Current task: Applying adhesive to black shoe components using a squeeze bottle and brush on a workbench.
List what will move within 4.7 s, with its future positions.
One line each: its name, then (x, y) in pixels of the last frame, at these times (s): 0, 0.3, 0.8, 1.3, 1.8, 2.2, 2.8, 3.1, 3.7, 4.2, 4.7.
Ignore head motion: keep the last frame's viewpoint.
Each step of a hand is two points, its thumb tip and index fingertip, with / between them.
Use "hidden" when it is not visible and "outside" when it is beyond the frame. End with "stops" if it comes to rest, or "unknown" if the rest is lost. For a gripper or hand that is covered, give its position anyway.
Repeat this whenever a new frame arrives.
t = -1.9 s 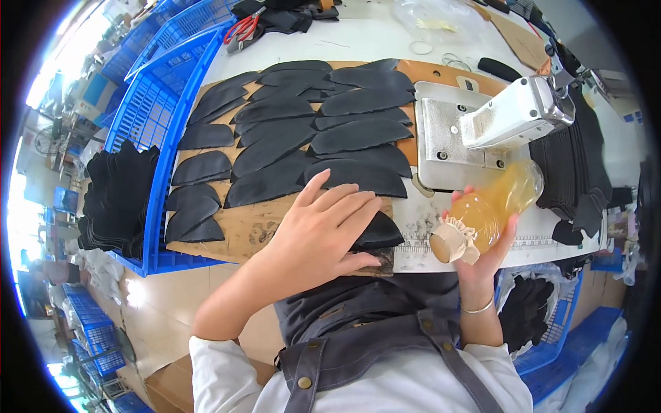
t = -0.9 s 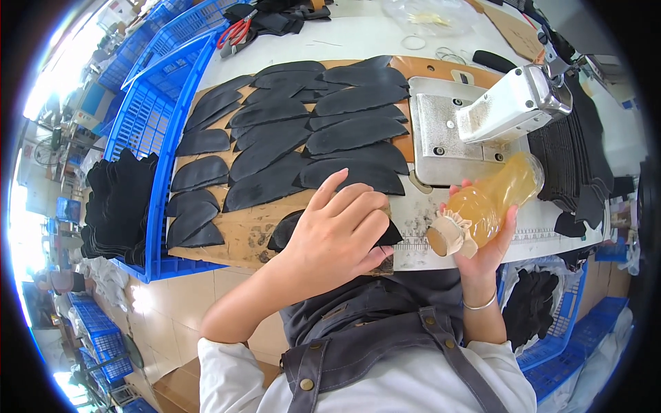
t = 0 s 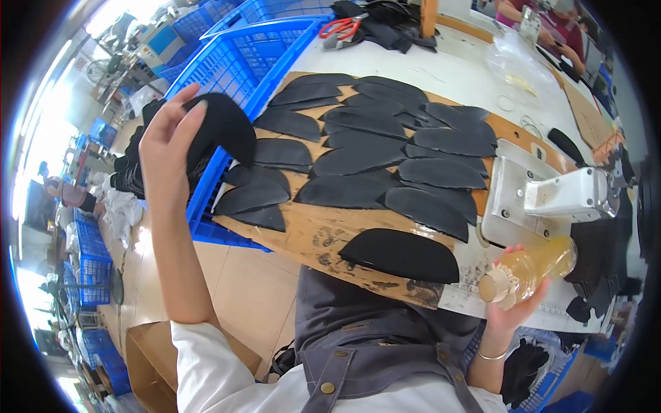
plastic bottle of yellow adhesive: (530, 271) (531, 269) (530, 268) (530, 269) (528, 269) hidden hidden hidden (533, 277) (451, 183) (477, 179)
black curved shoe piece: (220, 124) (277, 124) (288, 125) (292, 126) (297, 125) (294, 124) (292, 126) (291, 126) (281, 132) stops
left hand: (202, 108)/(200, 119) (274, 114)/(262, 114) (292, 143)/(277, 136) (287, 140)/(285, 136) (288, 137)/(285, 135) (288, 140)/(289, 128) (279, 137)/(286, 126) (281, 138)/(284, 118) (345, 246)/(349, 227) (348, 262)/(347, 252) (348, 261)/(349, 253)

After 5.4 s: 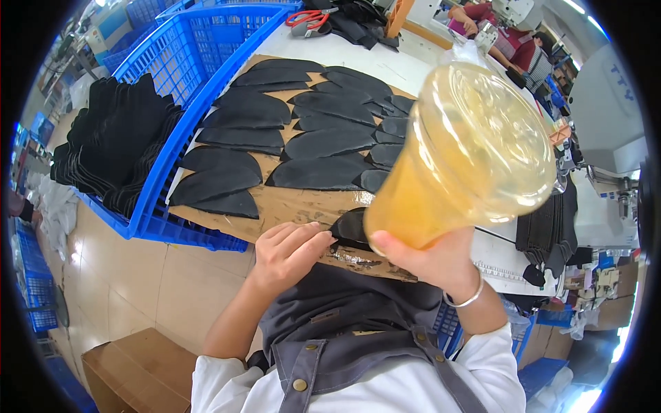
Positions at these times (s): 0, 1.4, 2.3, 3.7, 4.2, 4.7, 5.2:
plastic bottle of yellow adhesive: (460, 160) (485, 246) stops
black curved shoe piece: (353, 226) (341, 229) (150, 104) (238, 142) stops
left hand: (325, 244)/(325, 236) (420, 266)/(432, 248) (177, 97)/(159, 109) (235, 171)/(233, 162) (231, 163)/(233, 152) (231, 160)/(229, 151) (246, 160)/(234, 154)
right hand: (379, 240)/(398, 195) (506, 254)/(483, 226) stops

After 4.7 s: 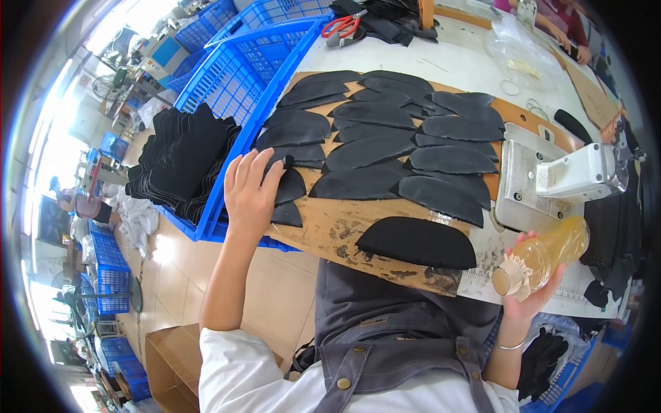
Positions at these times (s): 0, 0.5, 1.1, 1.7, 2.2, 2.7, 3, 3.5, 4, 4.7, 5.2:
plastic bottle of yellow adhesive: (543, 255) (542, 255) (542, 255) hidden hidden (545, 261) (528, 226) (409, 143) (553, 197) (544, 206) (555, 261)
left hand: (279, 175)/(275, 167) (292, 174)/(281, 169) (303, 182)/(302, 177) (301, 183)/(304, 174) (304, 183)/(310, 166) (364, 248)/(364, 237) (368, 250)/(360, 242) (362, 253)/(365, 244) (365, 248)/(362, 244) (361, 248)/(358, 243) (418, 261)/(442, 221)

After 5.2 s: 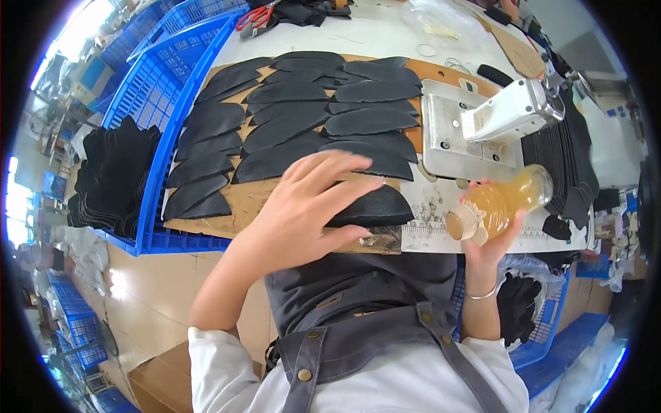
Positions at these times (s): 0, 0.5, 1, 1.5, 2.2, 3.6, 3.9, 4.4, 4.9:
plastic bottle of yellow adhesive: (501, 202) (495, 202) (495, 201) (498, 194) (501, 192) (456, 167) (331, 101) (443, 110) (316, 98)
black curved shoe piece: (370, 208) (376, 209) (376, 203) (378, 173) (139, 146) (207, 206) stops
left hand: (351, 225)/(364, 178) (369, 235)/(400, 190) (385, 219)/(373, 185) (395, 194)/(385, 168) (129, 142)/(125, 150) (295, 226)/(291, 219) stops
right hand: (527, 213)/(499, 181) (520, 207)/(491, 177) (520, 205)/(492, 177) (523, 195)/(494, 168) (521, 197)/(496, 172) (459, 205)/(438, 135) (279, 211)/(290, 144) (384, 196)/(402, 147) (272, 204)/(290, 133)

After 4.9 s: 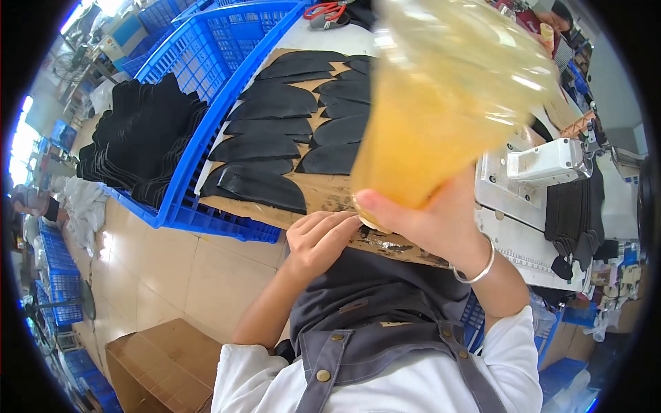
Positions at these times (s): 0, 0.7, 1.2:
plastic bottle of yellow adhesive: (439, 114) (529, 182) (529, 236)
left hand: (351, 226)/(353, 218) (351, 224)/(350, 219) (409, 241)/(409, 231)
right hand: (368, 201)/(401, 137) (482, 243)/(500, 199) (546, 251)/(530, 215)

